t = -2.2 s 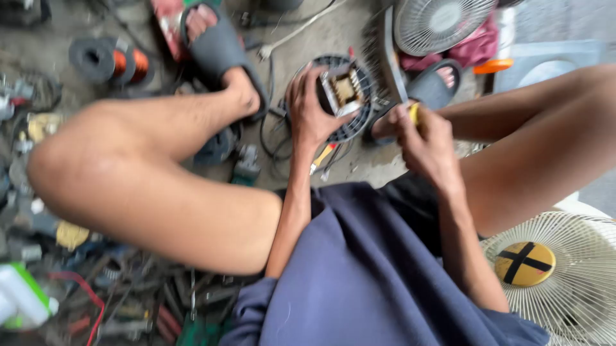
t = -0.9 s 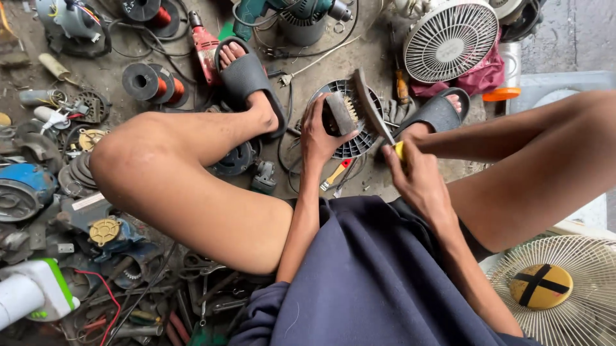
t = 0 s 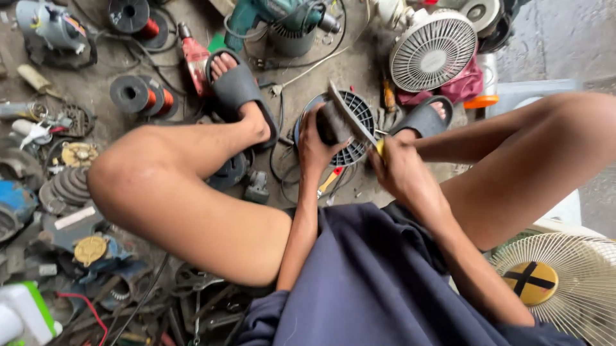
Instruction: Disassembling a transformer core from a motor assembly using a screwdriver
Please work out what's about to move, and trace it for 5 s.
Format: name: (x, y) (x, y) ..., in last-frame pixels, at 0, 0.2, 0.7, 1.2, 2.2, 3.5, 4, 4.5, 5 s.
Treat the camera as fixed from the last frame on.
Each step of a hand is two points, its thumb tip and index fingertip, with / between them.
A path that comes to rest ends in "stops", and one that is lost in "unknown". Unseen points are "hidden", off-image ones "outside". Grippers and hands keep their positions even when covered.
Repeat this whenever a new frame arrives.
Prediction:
small metal transformer core: (333, 124) (331, 126) (337, 125) (330, 126) (346, 148) (334, 130) (337, 128) (343, 140) (338, 145)
wire brush with yellow handle: (362, 127) (349, 117) (376, 109) (391, 107) (353, 102) (338, 96) (342, 91) (387, 100) (396, 101)
left hand: (352, 144)/(327, 104) (347, 146)/(322, 110) (351, 141)/(323, 102) (346, 143)/(316, 110) (363, 161)/(353, 129) (331, 157)/(321, 124) (331, 147)/(335, 124) (349, 163)/(335, 125) (338, 167)/(332, 127)
right hand: (372, 154)/(385, 153) (357, 147)/(366, 140) (378, 134)/(387, 147) (390, 133)/(395, 151) (350, 173)/(361, 131) (328, 140)/(353, 128) (324, 139)/(352, 122) (370, 126)/(387, 135) (379, 128)/(391, 134)

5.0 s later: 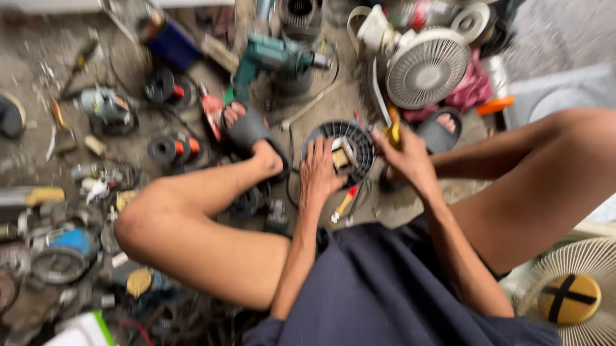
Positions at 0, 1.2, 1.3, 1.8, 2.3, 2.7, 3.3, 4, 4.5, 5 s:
wire brush with yellow handle: (384, 109) (352, 133) (354, 140) (373, 140) (364, 147) (355, 139) (359, 141) (368, 157) (395, 148) (366, 150)
left hand: (344, 178)/(332, 142) (343, 177)/(330, 137) (348, 179)/(328, 138) (352, 162)/(313, 137) (321, 143)/(315, 134) (317, 144)/(319, 138) (318, 140)/(320, 136) (321, 143)/(322, 140) (377, 173)/(324, 132) (352, 166)/(326, 137)
right hand: (371, 137)/(387, 140) (359, 160)/(369, 163) (362, 164)/(374, 166) (378, 162)/(386, 173) (367, 172)/(381, 180) (359, 160)/(366, 167) (368, 165)/(378, 171) (376, 178)/(390, 192) (403, 170)/(415, 182) (375, 172)/(383, 170)

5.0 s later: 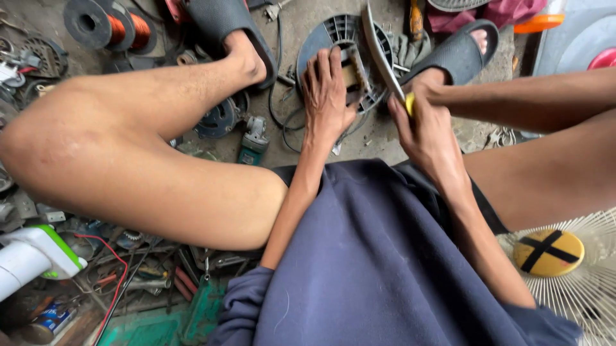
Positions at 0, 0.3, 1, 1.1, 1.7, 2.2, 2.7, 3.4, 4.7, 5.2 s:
wire brush with yellow handle: (390, 75) (387, 53) (385, 44) (377, 55) (381, 62) (393, 90) (391, 103) (387, 90) (387, 86) (381, 71)
left hand: (360, 94)/(336, 48) (361, 94)/(339, 44) (361, 103)/(342, 52) (356, 100)/(341, 51) (362, 99)/(341, 52) (358, 104)/(344, 51) (353, 103)/(347, 54) (353, 102)/(340, 50) (349, 101)/(333, 50) (346, 107)/(335, 49)
right hand: (396, 106)/(404, 105) (389, 80)/(401, 88) (385, 66)/(395, 90) (374, 80)/(391, 96) (386, 91)/(399, 101) (396, 125)/(405, 126) (391, 134)/(406, 148) (384, 116)/(391, 128) (394, 118)/(415, 136) (386, 100)/(395, 108)

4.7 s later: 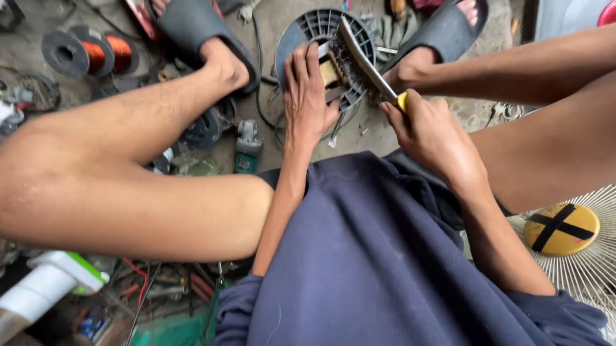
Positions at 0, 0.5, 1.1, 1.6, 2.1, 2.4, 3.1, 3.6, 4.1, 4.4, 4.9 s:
small metal transformer core: (329, 72) (331, 71) (330, 72) (336, 73) (327, 76) (327, 74) (330, 65) (336, 65) (323, 61) (328, 56) (308, 63)
wire brush with yellow handle: (375, 75) (368, 59) (371, 40) (387, 44) (333, 43) (334, 33) (423, 19) (410, 29) (405, 32) (402, 37) (415, 47)
left hand: (342, 93)/(315, 44) (340, 99)/(317, 42) (336, 100)/(314, 47) (340, 108)/(309, 53) (354, 105)/(305, 52) (335, 102)/(305, 53) (351, 69)/(302, 59) (330, 88)/(332, 36) (346, 58)/(304, 54) (351, 62)/(304, 46) (328, 62)/(298, 59)
right hand: (388, 109)/(413, 125) (377, 90)/(388, 96) (372, 63)/(397, 78) (389, 63)/(410, 85) (335, 63)/(358, 81) (333, 46)/(349, 65) (418, 25)/(423, 59) (407, 37)/(414, 69) (404, 40)/(412, 72) (397, 51)/(403, 74) (417, 60)/(412, 87)

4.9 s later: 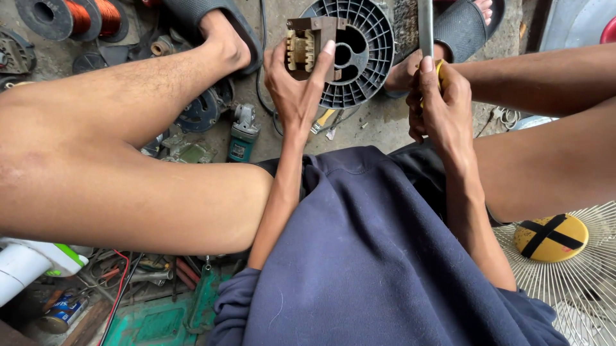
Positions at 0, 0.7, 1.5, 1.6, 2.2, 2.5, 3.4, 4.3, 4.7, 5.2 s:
small metal transformer core: (311, 49) (346, 55) (351, 38) (347, 42) (357, 53) (353, 52) (346, 58) (353, 57) (355, 58) (360, 52)
wire brush with yellow handle: (427, 43) (413, 5) outside outside outside outside (334, 23) (392, 40) (369, 45) (372, 7)
left hand: (332, 50)/(300, 43) (352, 59)/(348, 55) (336, 36)/(330, 23) (338, 36)/(331, 31) (347, 50)/(324, 28) (383, 78)/(329, 25) (360, 65)/(339, 29) (367, 67)/(345, 34) (371, 66)/(350, 36) (371, 65)/(351, 34)
right hand: (428, 58)/(418, 86) (371, 22)/(395, 11) (356, 26)/(386, 5) (359, 34)/(387, 13) (380, 27)/(402, 14) (417, 9)/(423, 32) (342, 44)/(374, 63) (402, 69)/(436, 92) (378, 75)/(398, 87) (373, 22)/(400, 27)

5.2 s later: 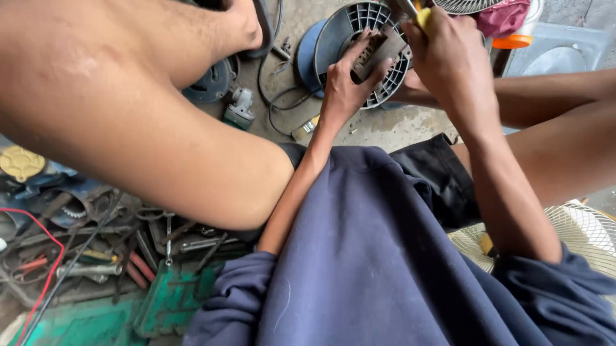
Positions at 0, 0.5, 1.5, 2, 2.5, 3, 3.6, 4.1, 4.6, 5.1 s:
wire brush with yellow handle: (412, 12) (422, 46) (433, 47) (413, 26) (425, 17) (402, 40) (434, 26) (410, 46) (438, 17) (457, 49)
right hand: (410, 24)/(430, 35) (432, 78)/(450, 95) (443, 71)/(470, 96) (418, 48)/(441, 59) (425, 28)/(451, 40) (409, 68)/(431, 76) (437, 49)/(457, 59) (412, 71)/(433, 77) (427, 15)/(440, 11) (464, 78)/(494, 100)

